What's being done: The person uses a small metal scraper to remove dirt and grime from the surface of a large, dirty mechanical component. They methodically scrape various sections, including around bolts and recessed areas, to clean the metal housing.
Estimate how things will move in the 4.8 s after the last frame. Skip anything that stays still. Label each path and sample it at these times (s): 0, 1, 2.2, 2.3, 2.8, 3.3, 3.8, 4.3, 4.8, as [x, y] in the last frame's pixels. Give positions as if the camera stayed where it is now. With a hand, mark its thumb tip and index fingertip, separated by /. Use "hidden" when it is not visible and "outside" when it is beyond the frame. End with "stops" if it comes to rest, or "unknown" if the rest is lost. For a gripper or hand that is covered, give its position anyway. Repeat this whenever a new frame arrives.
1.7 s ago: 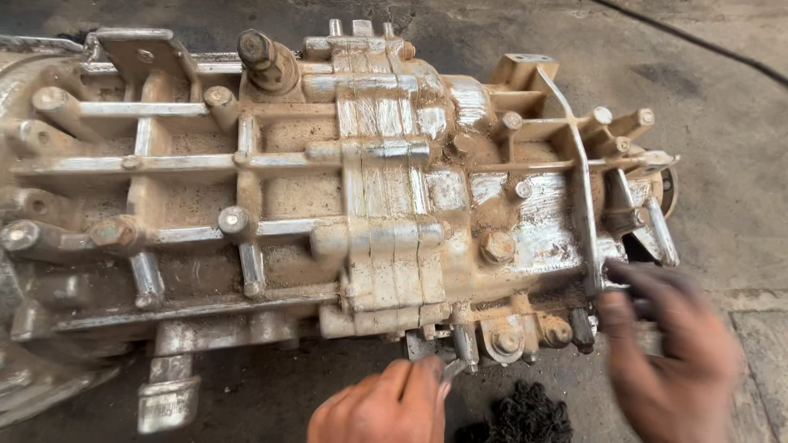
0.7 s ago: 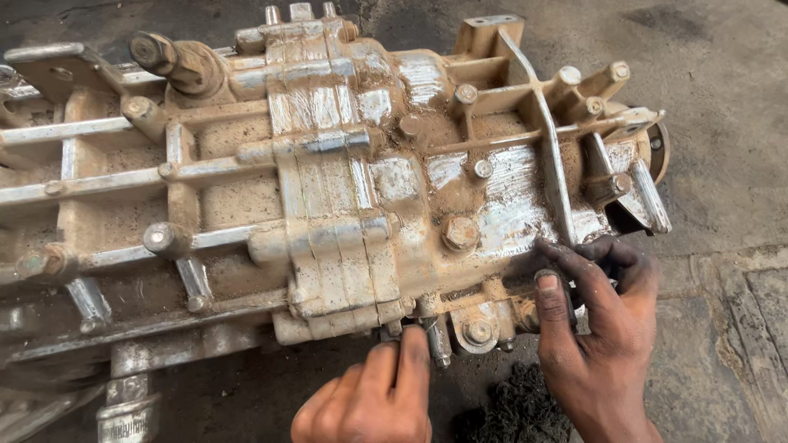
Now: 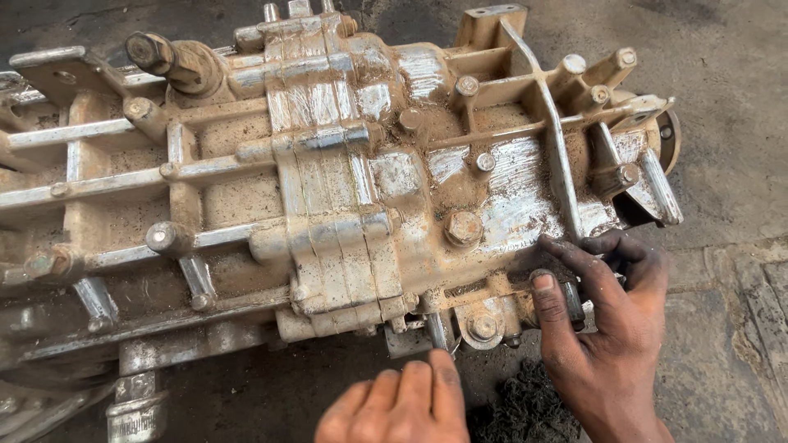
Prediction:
small flat metal scraper: [454, 348] [436, 341] [435, 311] hidden hidden hidden hidden [456, 309] hidden
left hand: [439, 356]/[422, 346] [422, 352]/[411, 345] [421, 328]/[415, 319] [435, 330]/[417, 323] [432, 338]/[421, 333] [433, 353]/[420, 343] [427, 341]/[424, 324] [438, 326]/[425, 322] [434, 349]/[434, 319]

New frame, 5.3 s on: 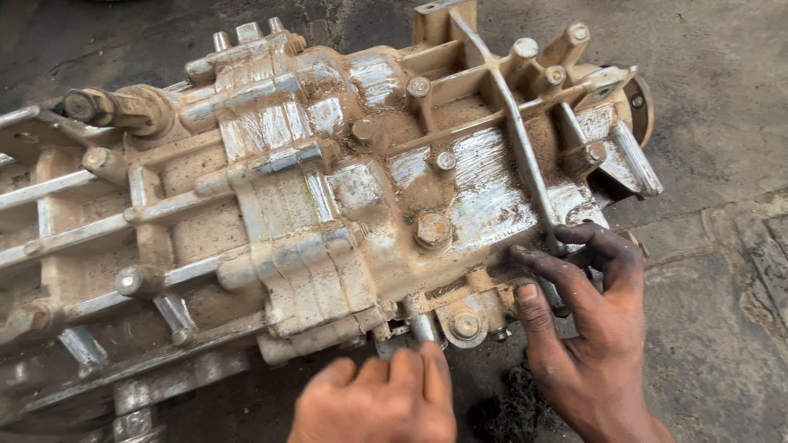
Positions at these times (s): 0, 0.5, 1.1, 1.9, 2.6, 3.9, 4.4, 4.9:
left hand: [414, 371]/[416, 351] [398, 346]/[396, 321] [431, 354]/[415, 348] [408, 350]/[384, 353] [428, 368]/[414, 366] [436, 350]/[430, 325] [436, 420]/[415, 417] [448, 424]/[457, 420]
right hand: [522, 288]/[524, 257] [518, 294]/[521, 261] [518, 294]/[521, 261] [517, 293]/[520, 260] [519, 291]/[521, 261] [514, 301]/[516, 264] [521, 308]/[522, 272] [494, 399]/[489, 397]

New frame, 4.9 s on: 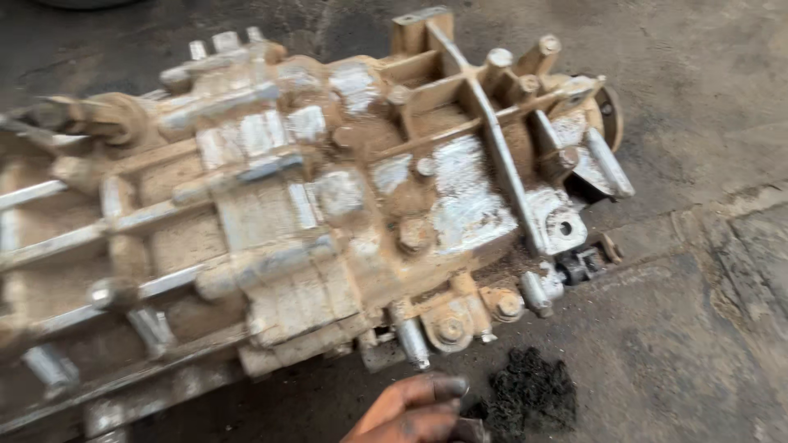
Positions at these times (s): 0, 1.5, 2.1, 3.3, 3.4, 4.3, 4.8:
small flat metal scraper: [469, 431] [479, 388] [466, 383] [447, 363] [407, 398] [499, 337] [507, 361]
left hand: [447, 427]/[456, 423] [297, 225]/[258, 206] [297, 218]/[257, 207] [309, 212]/[268, 205] [311, 217]/[269, 209] [302, 217]/[262, 212] [302, 222]/[262, 217]
right hand: [491, 403]/[486, 402] [484, 404]/[491, 384] [481, 399]/[492, 381] [468, 390]/[472, 365] [470, 385]/[474, 362] [513, 354]/[516, 343] [514, 378]/[519, 369]

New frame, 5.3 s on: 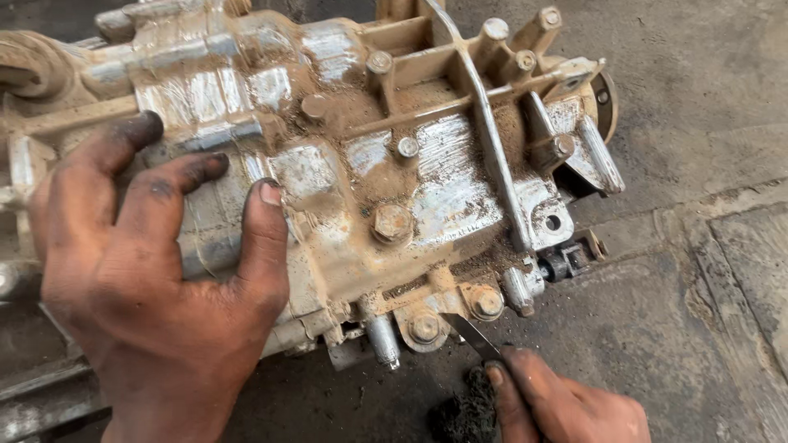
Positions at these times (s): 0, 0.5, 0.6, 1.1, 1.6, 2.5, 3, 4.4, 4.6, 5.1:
small flat metal scraper: [481, 345] [482, 337] [479, 341] [498, 351] [483, 356] [498, 340] [506, 345] [545, 336] [537, 303] [504, 288]
left hand: [256, 201]/[206, 188] [252, 205]/[204, 197] [252, 200]/[203, 195] [244, 199]/[198, 195] [237, 196]/[195, 190] [232, 213]/[191, 201] [234, 214]/[191, 201] [230, 220]/[186, 205] [235, 218]/[187, 206] [237, 209]/[198, 196]
right hand: [503, 381]/[504, 364] [504, 376]/[505, 351] [497, 371]/[498, 347] [509, 378]/[511, 363] [492, 365]/[498, 347] [500, 359]/[503, 347] [519, 376]/[516, 367] [553, 363]/[545, 358] [566, 332]/[558, 289] [541, 317]/[526, 297]

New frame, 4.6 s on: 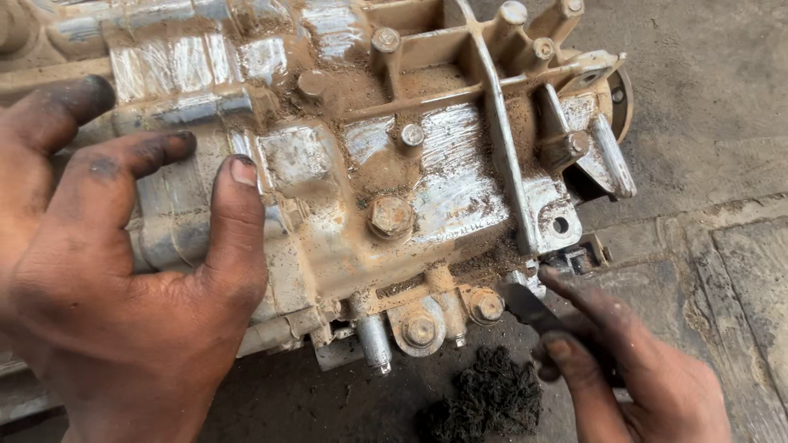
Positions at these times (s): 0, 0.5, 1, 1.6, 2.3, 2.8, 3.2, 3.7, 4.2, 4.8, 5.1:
small flat metal scraper: [538, 314] [507, 296] [541, 286] [520, 298] [539, 307] [530, 277] [542, 288] [528, 306] [532, 298] [531, 269] [524, 298]
left hand: [216, 200]/[158, 181] [219, 189]/[173, 170] [212, 214]/[175, 193] [218, 202]/[171, 187] [218, 204]/[170, 185] [220, 205]/[177, 192] [223, 195]/[180, 178] [213, 216]/[179, 200] [226, 204]/[183, 184] [205, 213]/[163, 189] [217, 211]/[175, 199]
right hand: [566, 347]/[561, 300] [545, 331]/[531, 308] [565, 308]/[553, 286] [550, 326]/[554, 301] [561, 326]/[562, 305] [547, 313]/[548, 286] [559, 313]/[561, 296] [572, 342]/[572, 324] [560, 319]/[554, 299] [559, 307]/[559, 278] [566, 322]/[560, 290]

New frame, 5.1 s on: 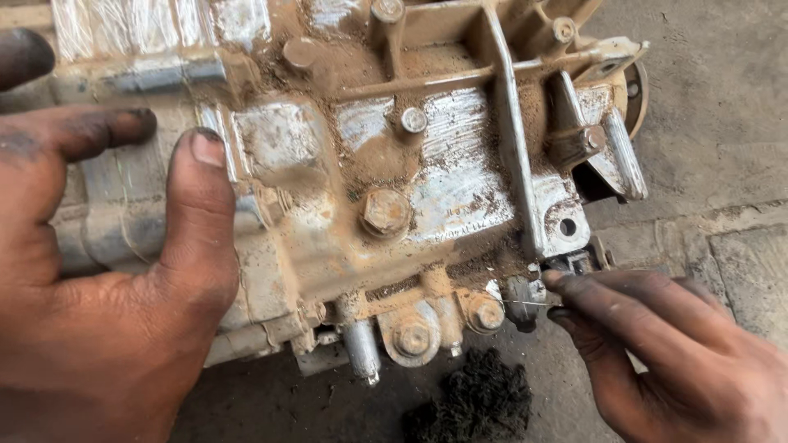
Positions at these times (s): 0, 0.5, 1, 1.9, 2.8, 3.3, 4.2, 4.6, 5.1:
small flat metal scraper: [532, 304] [540, 292] [534, 295] [527, 306] [504, 268] [479, 273] [515, 279] [478, 276] [460, 273]
left hand: [189, 192]/[135, 174] [187, 202]/[146, 177] [200, 189]/[155, 170] [212, 179]/[162, 161] [221, 193]/[175, 181] [243, 193]/[215, 169] [201, 202]/[154, 174] [202, 190]/[155, 166] [191, 191]/[141, 170]
right hand: [577, 333]/[573, 298] [564, 301]/[569, 279] [560, 302]/[561, 285] [545, 322]/[544, 308] [558, 275]/[541, 252] [543, 301]/[503, 260] [547, 274]/[535, 253] [539, 314]/[496, 272] [511, 293]/[458, 252]

